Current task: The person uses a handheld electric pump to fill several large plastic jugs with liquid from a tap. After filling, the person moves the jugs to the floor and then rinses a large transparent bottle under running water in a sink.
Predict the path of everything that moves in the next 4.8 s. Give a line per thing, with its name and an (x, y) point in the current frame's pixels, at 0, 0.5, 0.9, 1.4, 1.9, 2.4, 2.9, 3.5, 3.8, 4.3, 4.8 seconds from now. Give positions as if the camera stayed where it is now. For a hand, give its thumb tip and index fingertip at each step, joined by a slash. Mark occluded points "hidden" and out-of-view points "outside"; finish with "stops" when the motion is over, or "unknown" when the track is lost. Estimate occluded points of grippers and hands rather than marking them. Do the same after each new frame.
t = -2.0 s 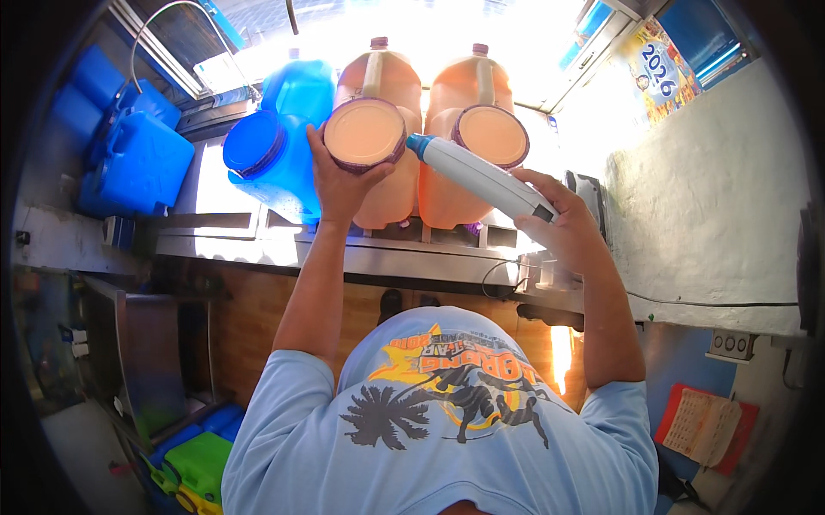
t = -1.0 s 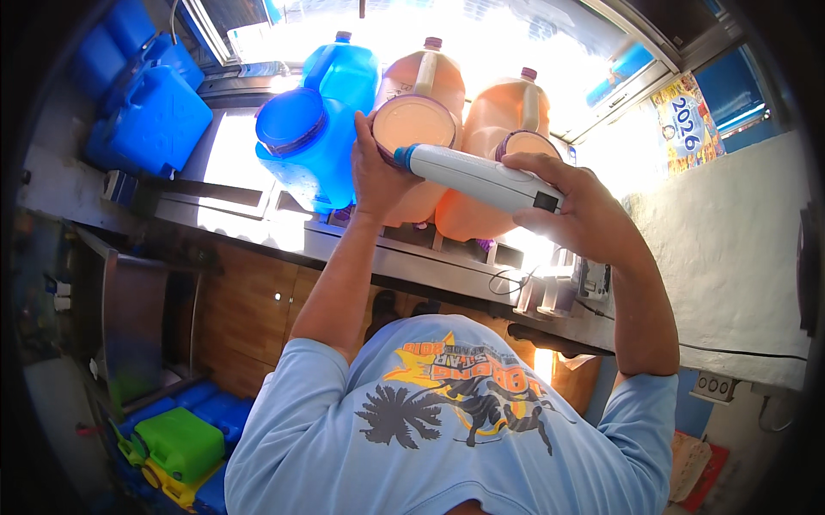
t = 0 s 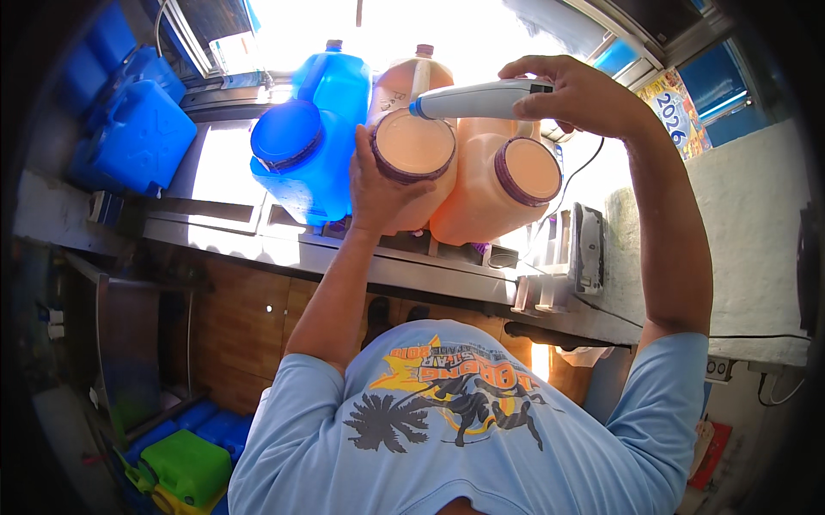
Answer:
white heat gun with blue nozzle: (482, 100) (515, 111) (502, 219) (486, 235) (482, 239) (473, 243) (467, 244) (460, 248) (475, 242) (455, 249) (473, 242)
left hand: (428, 185)/(355, 126) (421, 164)/(376, 106) (438, 142)/(439, 106) (436, 136)/(422, 102) (435, 168)/(440, 112) (441, 162)/(422, 113) (431, 143)/(418, 107) (435, 148)/(414, 114) (436, 161)/(427, 115) (439, 130)/(410, 107) (430, 135)/(403, 112)
right hand: (523, 111)/(505, 78) (553, 124)/(535, 90) (547, 249)/(537, 211) (518, 276)/(517, 241) (512, 280)/(512, 247) (497, 292)/(501, 255) (489, 296)/(495, 256) (481, 302)/(488, 262) (488, 298)/(500, 258) (480, 303)/(493, 261) (481, 296)/(495, 262)

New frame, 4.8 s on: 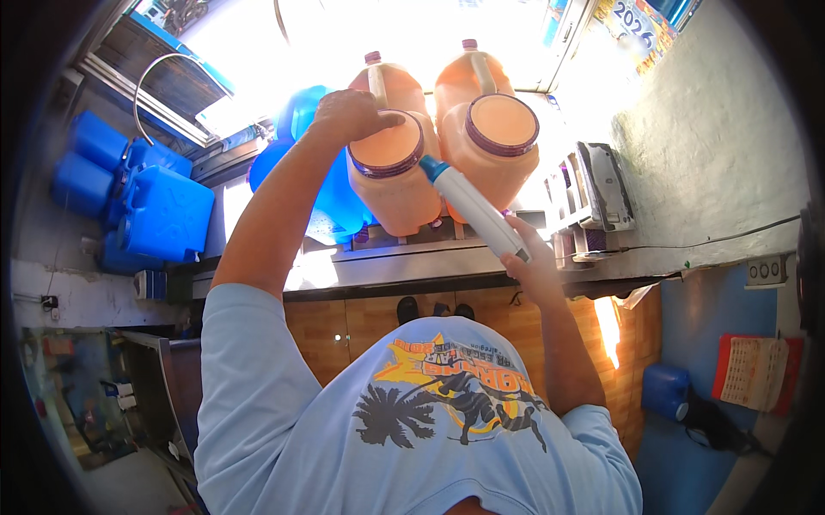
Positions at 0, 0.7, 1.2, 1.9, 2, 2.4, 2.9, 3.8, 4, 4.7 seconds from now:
white heat gun with blue nozzle: (474, 210) (468, 214) (451, 224) (450, 227) (470, 214) (478, 197) (453, 227) (462, 231) (461, 235) (426, 233)
left hand: (400, 127)/(373, 116) (409, 132)/(397, 103) (405, 139)/(398, 114) (404, 129)/(392, 109) (408, 130)/(398, 108) (402, 124)/(382, 110) (405, 123)/(386, 111) (410, 137)/(405, 122) (409, 137)/(400, 123) (296, 164)/(307, 105)
right hand: (498, 259)/(503, 222) (495, 267)/(497, 232) (493, 268)/(498, 222) (487, 268)/(490, 228) (493, 261)/(499, 222) (497, 252)/(506, 211) (483, 276)/(485, 233) (482, 286)/(491, 246) (479, 289)/(493, 251) (434, 294)/(454, 257)

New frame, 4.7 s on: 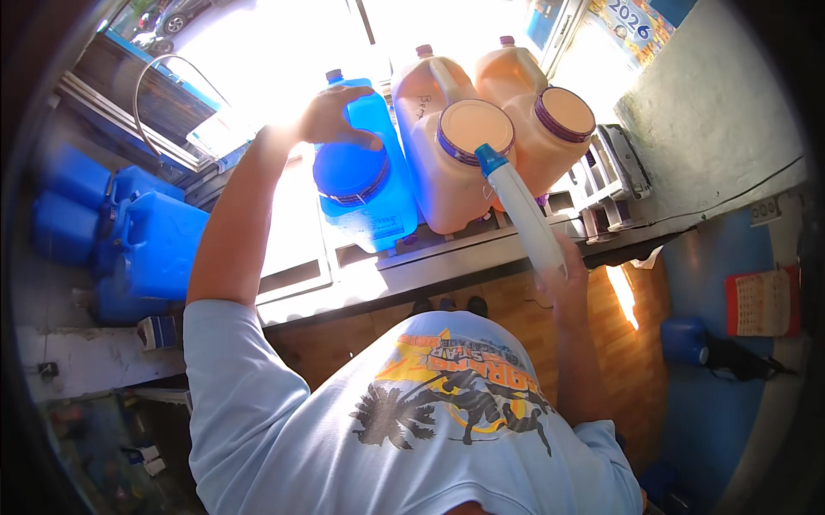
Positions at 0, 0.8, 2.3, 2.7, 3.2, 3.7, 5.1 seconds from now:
white heat gun with blue nozzle: (521, 212) (471, 177) (463, 193) (462, 199) (472, 180) (478, 173) (448, 113)
left hand: (373, 151)/(369, 90) (355, 171)/(330, 118) (380, 194)/(359, 131) (376, 183)/(352, 122) (363, 209)/(317, 165) (364, 200)/(312, 163) (386, 187)/(313, 167)
right hand: (542, 268)/(549, 231) (505, 234)/(509, 189) (493, 241)/(492, 193) (494, 243)/(490, 198) (510, 220)/(497, 172) (519, 209)/(502, 161) (500, 123)/(461, 91)

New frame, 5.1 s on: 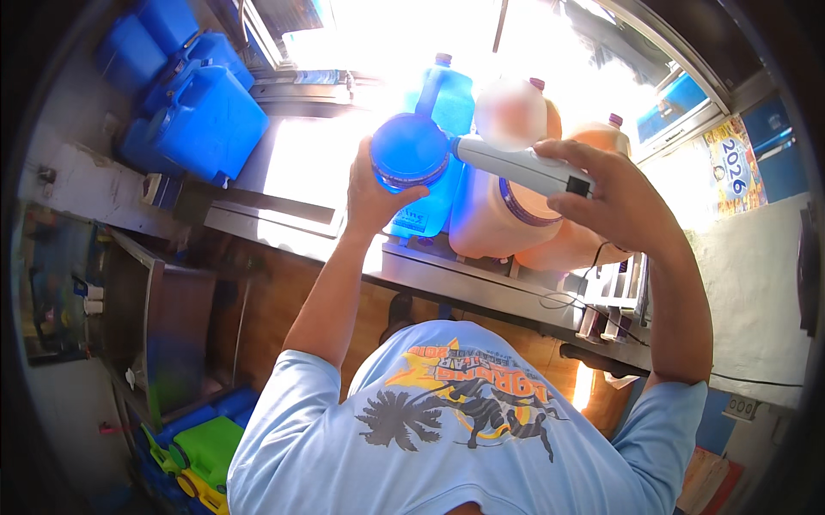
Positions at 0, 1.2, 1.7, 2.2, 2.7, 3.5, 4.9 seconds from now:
white heat gun with blue nozzle: (521, 166) (529, 167) (489, 244) (489, 243) (485, 241) (462, 254) (437, 265)
left hand: (427, 192)/(374, 136) (401, 149)/(375, 106) (439, 156)/(428, 110) (447, 152)/(431, 113) (437, 154)/(429, 117) (442, 142)/(423, 110) (440, 136)/(425, 115)
right hand: (561, 204)/(545, 153) (563, 202)/(545, 154) (505, 297)/(513, 253) (500, 297)/(514, 257) (494, 301)/(513, 260) (476, 313)/(490, 269) (455, 317)/(472, 280)

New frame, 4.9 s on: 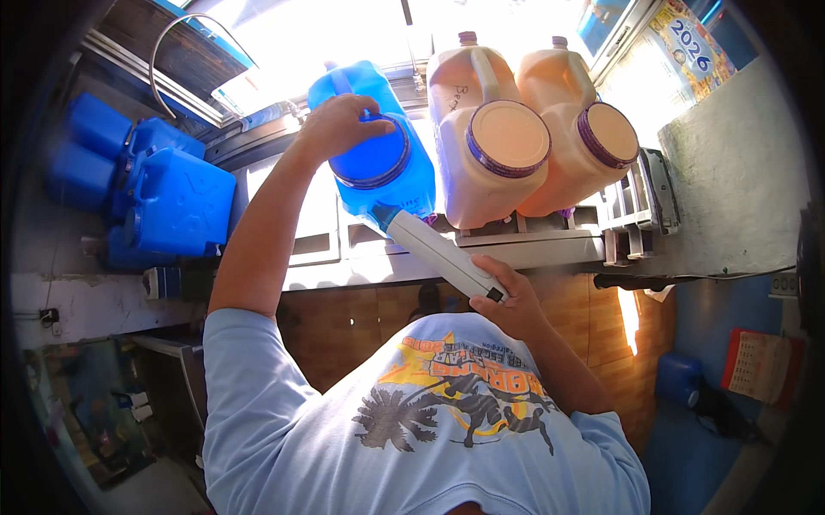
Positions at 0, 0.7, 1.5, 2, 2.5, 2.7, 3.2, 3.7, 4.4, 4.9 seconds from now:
white heat gun with blue nozzle: (440, 252) (440, 249) (444, 242) (466, 226) (455, 237) (427, 255) (435, 245) (405, 252) (650, 244) (627, 250)
translucent blue water jug: (374, 148) (374, 148) (367, 151) (365, 152) (362, 156) (359, 158) (357, 157) (368, 160) (430, 165) (430, 165)
left hand: (393, 126)/(371, 112) (392, 139)/(378, 113) (389, 133)/(368, 114) (386, 138)/(372, 115) (393, 136)/(380, 106) (386, 137)/(362, 114) (385, 134)/(367, 115) (366, 126)/(324, 134) (565, 238)/(552, 244) (548, 224)/(543, 228)
right hand: (477, 296)/(480, 254) (476, 298)/(480, 255) (469, 298)/(480, 255) (479, 290)/(494, 247) (474, 295)/(487, 254) (452, 313)/(462, 271) (455, 308)/(469, 266) (435, 310)/(435, 263) (654, 285)/(663, 265) (636, 284)/(639, 263)

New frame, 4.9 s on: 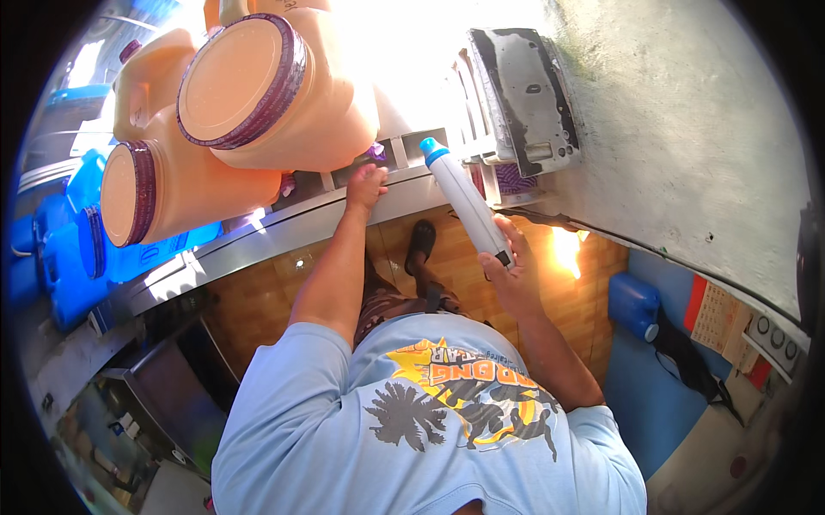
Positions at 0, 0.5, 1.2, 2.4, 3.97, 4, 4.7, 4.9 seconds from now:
white heat gun with blue nozzle: (467, 202) (464, 185) (446, 177) (428, 176) (376, 207) (380, 210) (428, 181) (443, 182)
left hand: (380, 164)/(380, 169) (369, 159)/(372, 166) (355, 141)/(370, 148) (355, 138)/(366, 150) (360, 156)/(380, 148) (360, 156)/(380, 147) (382, 164)/(373, 146) (309, 188)/(325, 184)
right hand: (481, 258)/(494, 219) (475, 232)/(491, 196) (459, 219)/(468, 192) (445, 209)/(450, 183) (391, 251)/(396, 217) (392, 253)/(398, 218) (445, 208)/(450, 188) (460, 212)/(465, 191)

